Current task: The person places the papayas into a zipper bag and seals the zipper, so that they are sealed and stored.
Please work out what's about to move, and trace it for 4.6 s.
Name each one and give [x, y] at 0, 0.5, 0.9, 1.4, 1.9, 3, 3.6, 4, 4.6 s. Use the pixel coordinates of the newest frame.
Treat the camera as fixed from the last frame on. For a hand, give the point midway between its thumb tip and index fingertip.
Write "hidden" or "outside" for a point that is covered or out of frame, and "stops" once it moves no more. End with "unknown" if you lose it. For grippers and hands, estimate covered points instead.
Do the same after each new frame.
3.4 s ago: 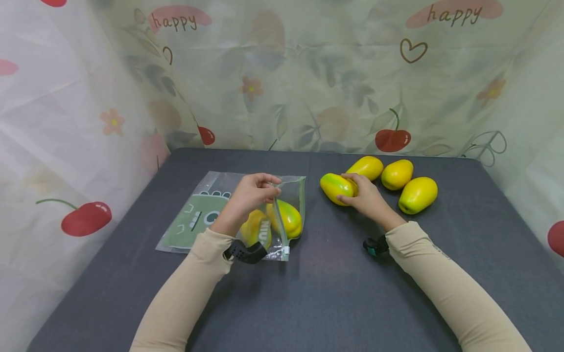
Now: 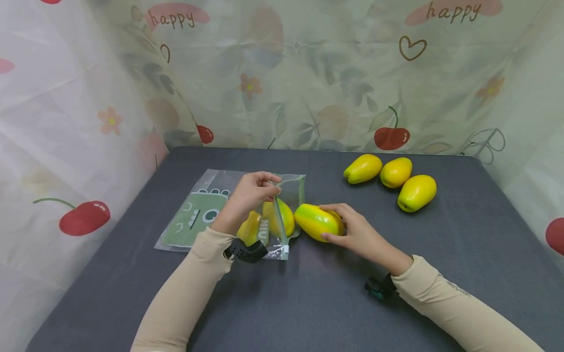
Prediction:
yellow papaya with green streak: [319, 223] [306, 221] [301, 222] [295, 222] [288, 218] [283, 223] stops
yellow papaya with green streak: [279, 217] [266, 218] [260, 218] [253, 218] stops
yellow papaya: [250, 229] [244, 230] [237, 231] [225, 225] [220, 224] stops
right hand: [319, 220] [307, 217] [301, 219] [298, 219] [296, 217] [295, 227] [295, 227] [298, 221] [322, 200]

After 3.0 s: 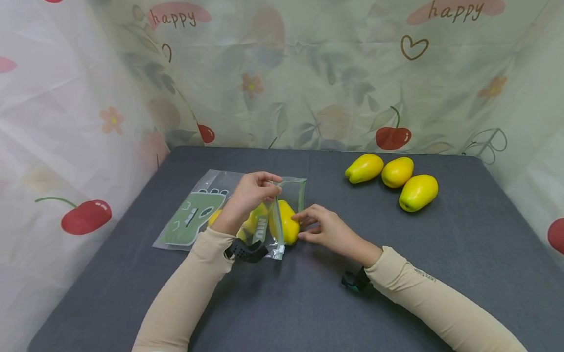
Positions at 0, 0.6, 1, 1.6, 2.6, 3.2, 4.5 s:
right hand: [296, 227] [296, 227] [299, 221] [323, 199] [385, 170] unknown

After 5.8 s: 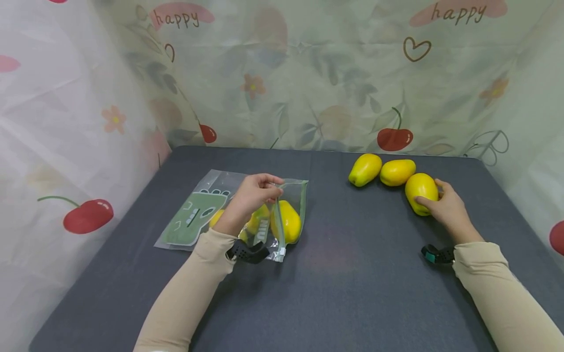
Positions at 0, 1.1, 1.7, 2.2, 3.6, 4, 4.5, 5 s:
yellow papaya with green streak: [285, 222] [285, 222] [285, 222] [285, 222] [285, 222] [285, 222] [276, 221] [263, 221]
yellow papaya: [422, 194] [423, 189] [405, 182] [383, 186] [336, 223] [324, 231] [313, 227] [301, 224]
yellow papaya with green streak: [253, 218] [253, 218] [253, 218] [253, 218] [253, 218] [253, 218] [249, 214] [239, 205]
right hand: [422, 186] [424, 182] [406, 176] [386, 181] [335, 219] [322, 227] [314, 224] [303, 222]

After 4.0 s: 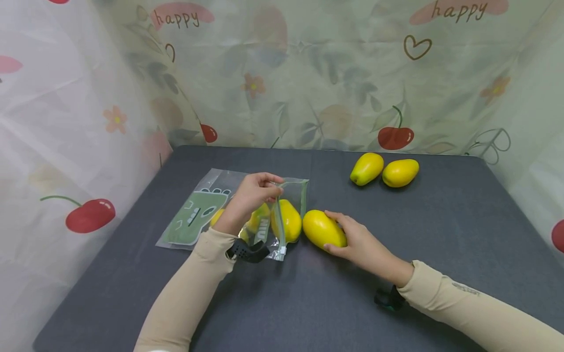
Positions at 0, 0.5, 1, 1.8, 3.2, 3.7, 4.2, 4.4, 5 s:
yellow papaya with green streak: [285, 221] [276, 220] [264, 220] [258, 215] [258, 210] stops
yellow papaya: [324, 230] [313, 226] [301, 222] [289, 220] [269, 229] [266, 231] [265, 234] stops
yellow papaya with green streak: [253, 217] [250, 213] [239, 204] [234, 200] stops
right hand: [323, 226] [314, 222] [304, 221] [296, 220] [287, 223] [288, 227] [287, 231] [287, 234] [288, 238]

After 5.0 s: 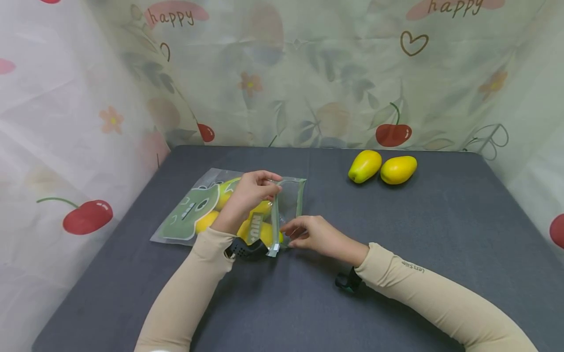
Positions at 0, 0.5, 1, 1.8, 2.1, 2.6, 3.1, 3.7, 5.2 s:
right hand: [286, 237] [286, 233] [306, 201] [374, 148] [397, 141] [401, 153] [396, 159] [395, 163] [404, 163]

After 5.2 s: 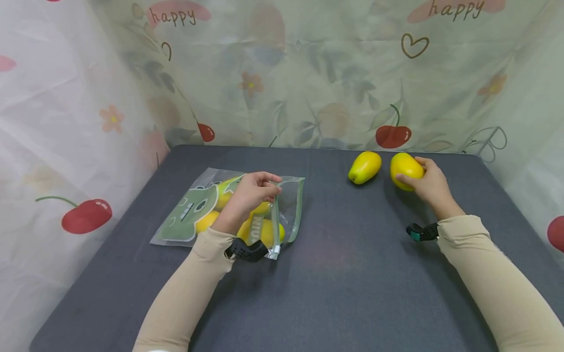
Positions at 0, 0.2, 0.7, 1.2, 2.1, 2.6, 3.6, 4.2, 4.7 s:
yellow papaya: [407, 171] [408, 170] [402, 172] [388, 179] [354, 196] [330, 207] [305, 219] [294, 215] [284, 209]
right hand: [403, 164] [405, 164] [397, 166] [384, 174] [350, 193] [327, 204] [305, 217] [296, 211] [295, 207]

